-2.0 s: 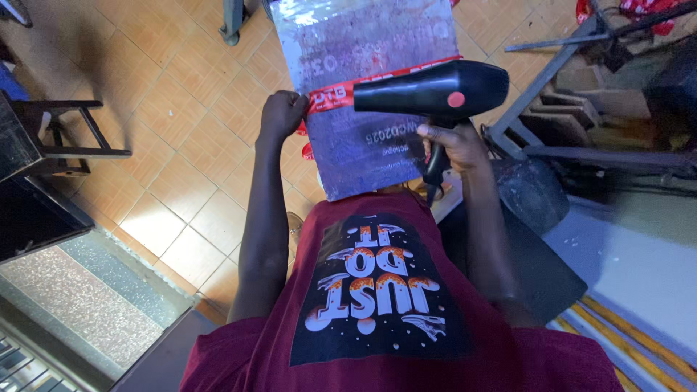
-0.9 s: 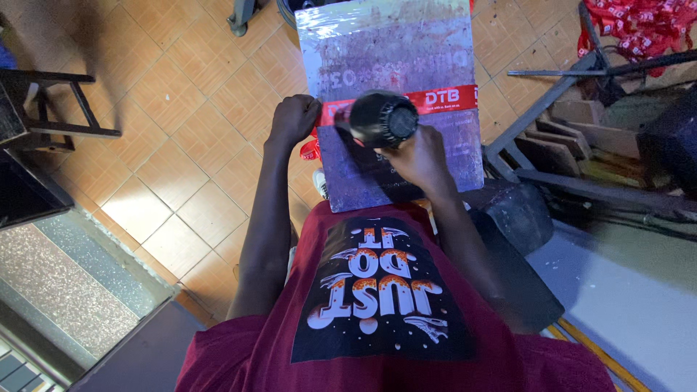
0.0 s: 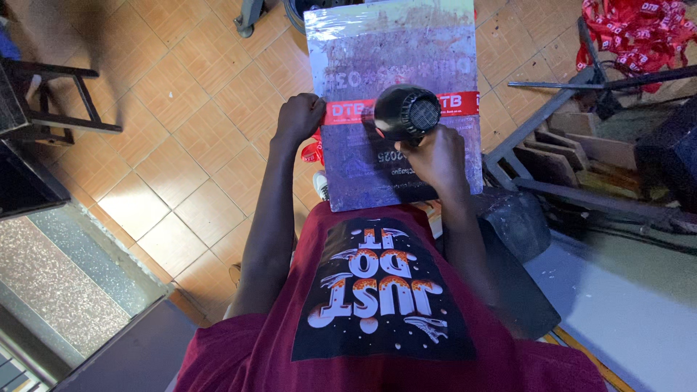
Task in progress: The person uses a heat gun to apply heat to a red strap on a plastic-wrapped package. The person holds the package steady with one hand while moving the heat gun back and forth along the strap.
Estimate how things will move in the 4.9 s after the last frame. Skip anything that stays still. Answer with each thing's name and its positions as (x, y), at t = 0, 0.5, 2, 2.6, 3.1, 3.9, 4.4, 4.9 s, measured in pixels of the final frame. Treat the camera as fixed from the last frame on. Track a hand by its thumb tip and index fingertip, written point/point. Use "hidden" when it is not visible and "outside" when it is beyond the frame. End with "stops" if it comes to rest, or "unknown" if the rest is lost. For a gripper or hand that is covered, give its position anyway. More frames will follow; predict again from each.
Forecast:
black hair dryer (heat gun): (405, 113) (395, 114) (418, 100) (460, 106) (426, 112) (415, 106) (440, 107) (448, 103)
red printed strap: (368, 111) (435, 105) (371, 110) (387, 109) (378, 107) (371, 109) (390, 106) (397, 105)
left hand: (324, 103)/(317, 116) (322, 105)/(318, 116) (326, 110)/(315, 114) (354, 110)/(343, 102) (332, 110)/(322, 106) (348, 107)/(343, 102) (335, 108)/(328, 100) (361, 108)/(353, 101)
right hand: (400, 144)/(420, 148) (388, 144)/(414, 146) (408, 137)/(420, 119) (433, 139)/(460, 128) (422, 141)/(445, 136) (407, 134)/(434, 131) (431, 136)/(455, 133) (442, 134)/(463, 132)

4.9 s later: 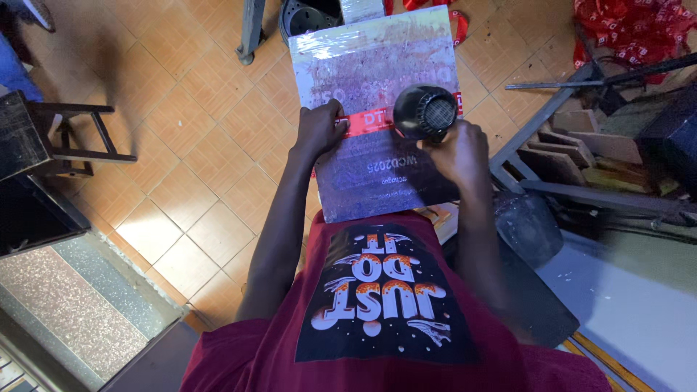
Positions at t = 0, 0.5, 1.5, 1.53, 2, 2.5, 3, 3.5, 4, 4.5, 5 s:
black hair dryer (heat gun): (424, 113) (422, 118) (429, 114) (430, 113) (405, 121) (407, 120) (426, 121) (409, 119) (419, 112) (409, 119) (402, 119)
red printed strap: (381, 119) (381, 119) (384, 117) (385, 116) (364, 127) (365, 127) (383, 121) (370, 126) (374, 119) (368, 125) (361, 125)
left hand: (346, 124)/(339, 118) (346, 126)/(339, 118) (360, 126)/(355, 114) (358, 128)/(354, 117) (342, 130)/(334, 125) (342, 130)/(336, 125) (340, 131)/(334, 126) (349, 130)/(346, 123) (347, 124)/(337, 118) (332, 130)/(329, 126) (334, 133)/(327, 125)
right hand: (420, 143)/(442, 140) (419, 146)/(440, 142) (425, 144)/(444, 141) (427, 144)/(445, 141) (408, 149)/(425, 141) (409, 147)/(422, 142) (428, 148)/(446, 143) (411, 147)/(426, 142) (420, 142)/(437, 136) (408, 143)/(427, 136) (405, 146)/(419, 137)

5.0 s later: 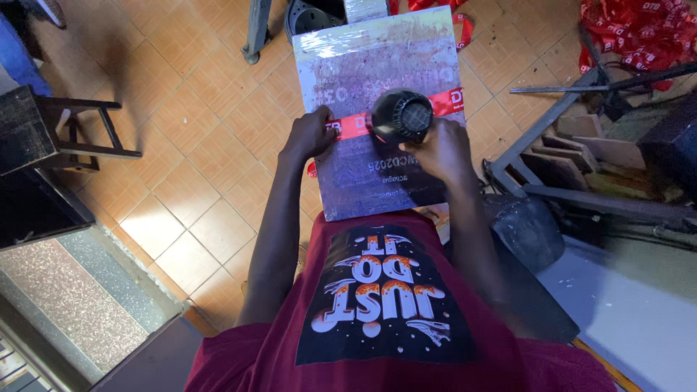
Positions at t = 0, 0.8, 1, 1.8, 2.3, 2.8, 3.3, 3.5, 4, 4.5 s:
black hair dryer (heat gun): (402, 118) (409, 118) (412, 124) (418, 116) (444, 110) (410, 110) (409, 119) (411, 115) (402, 116) (384, 124)
red printed strap: (363, 124) (370, 123) (373, 122) (379, 120) (391, 122) (372, 121) (370, 120) (371, 121) (365, 121) (422, 107)
left hand: (335, 131)/(329, 124) (336, 131)/(329, 124) (336, 132)/(328, 124) (358, 127)/(350, 116) (349, 133)/(347, 123) (333, 127)/(327, 117) (338, 135)/(330, 117) stops
right hand: (404, 145)/(419, 136) (412, 146)/(426, 142) (414, 150)/(430, 147) (414, 144)/(433, 139) (441, 141)/(457, 138) (413, 137)/(426, 133) (410, 148)/(427, 141) (412, 143)/(428, 137) (408, 145)/(424, 137) (394, 151)/(408, 142)

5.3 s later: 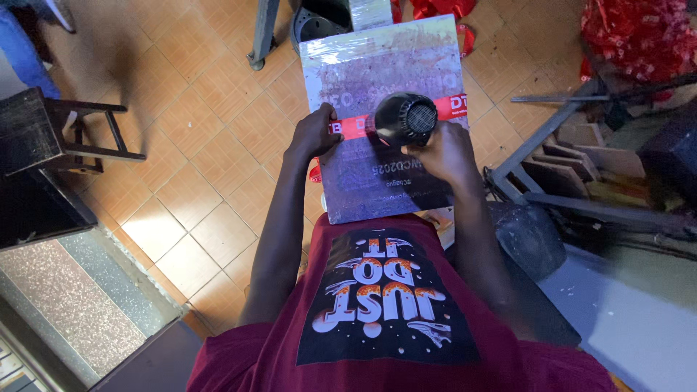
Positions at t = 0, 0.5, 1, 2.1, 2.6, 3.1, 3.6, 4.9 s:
black hair dryer (heat gun): (405, 120) (423, 113) (429, 121) (408, 115) (389, 120) (384, 119) (395, 128) (415, 133)
red printed strap: (366, 125) (383, 121) (386, 122) (371, 124) (352, 127) (349, 127) (361, 128) (373, 146)
left hand: (339, 139)/(333, 119) (366, 131)/(358, 115) (330, 130)/(323, 126) (345, 136)/(335, 123) (333, 138)/(322, 124) (331, 138)/(321, 123) (333, 139)/(323, 124) (331, 134)/(327, 131)
right hand: (406, 148)/(422, 140) (417, 140)/(436, 139) (430, 150)/(448, 146) (410, 142)/(427, 137) (392, 148)/(406, 139) (382, 148)/(399, 142) (392, 155)/(410, 148) (411, 159)/(433, 156)

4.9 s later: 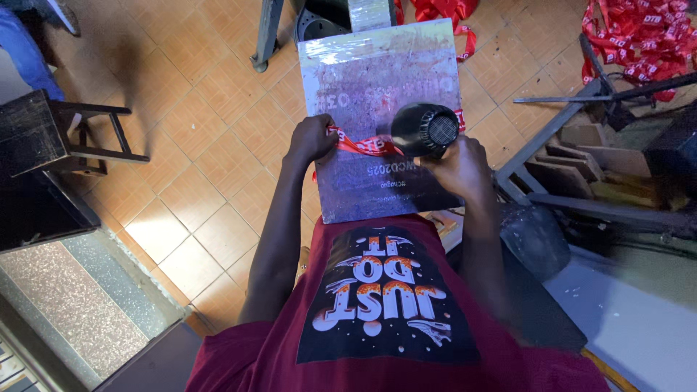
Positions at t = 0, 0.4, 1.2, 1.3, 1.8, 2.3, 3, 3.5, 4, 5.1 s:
black hair dryer (heat gun): (423, 131) (417, 140) (412, 136) (407, 142) (382, 142) (381, 143) (403, 136) (402, 138) (388, 139) (416, 126)
red printed strap: (379, 146) (374, 148) (372, 143) (369, 144) (422, 129) (420, 130) (368, 143) (367, 144) (426, 127) (375, 129)
left hand: (338, 134)/(333, 131) (340, 150)/(329, 147) (336, 140)/(328, 140) (334, 144)/(328, 143) (335, 147)/(329, 146) (331, 145)/(328, 143) (327, 144)/(326, 138) (329, 145)/(327, 140) (333, 146)/(332, 140) (332, 131)/(323, 122)
right hand: (419, 157)/(440, 154) (412, 167)/(439, 164) (410, 162)/(427, 162) (411, 169)/(427, 165) (387, 170)/(400, 160) (387, 168)/(399, 157) (408, 164)/(423, 157) (413, 165)/(425, 156) (396, 166)/(409, 155) (415, 153)/(431, 148)

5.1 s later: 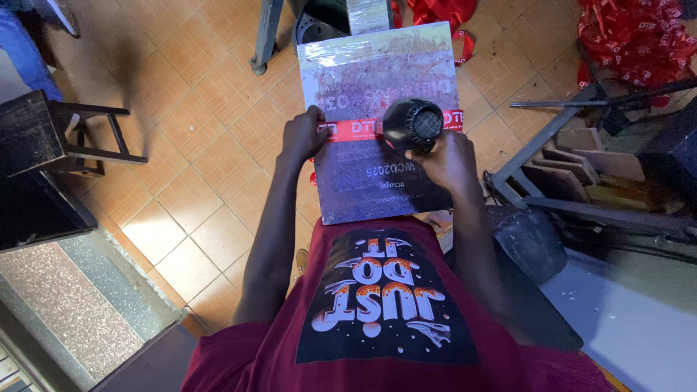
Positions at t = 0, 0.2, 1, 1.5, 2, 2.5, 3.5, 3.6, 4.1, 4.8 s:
black hair dryer (heat gun): (412, 125) (410, 124) (393, 123) (379, 121) (380, 121) (405, 121) (438, 122) (429, 125) (421, 122) (400, 112)
red printed strap: (371, 130) (372, 129) (360, 131) (420, 119) (346, 130) (369, 127) (386, 125) (384, 124) (380, 122) (363, 125)
left hand: (329, 131)/(320, 122) (333, 130)/(325, 119) (330, 130)/(324, 119) (336, 137)/(325, 119) (337, 138)/(326, 119) (335, 138)/(326, 120) (336, 129)/(336, 125) (322, 128)/(321, 125) (339, 132)/(329, 120) (332, 126)/(328, 120)
right hand: (411, 152)/(426, 147) (411, 152)/(428, 146) (396, 150)/(410, 140) (382, 149)/(401, 141) (386, 148)/(400, 137) (406, 150)/(423, 139) (435, 150)/(452, 147) (429, 151)/(443, 148) (420, 150)/(435, 144) (403, 143)/(414, 132)

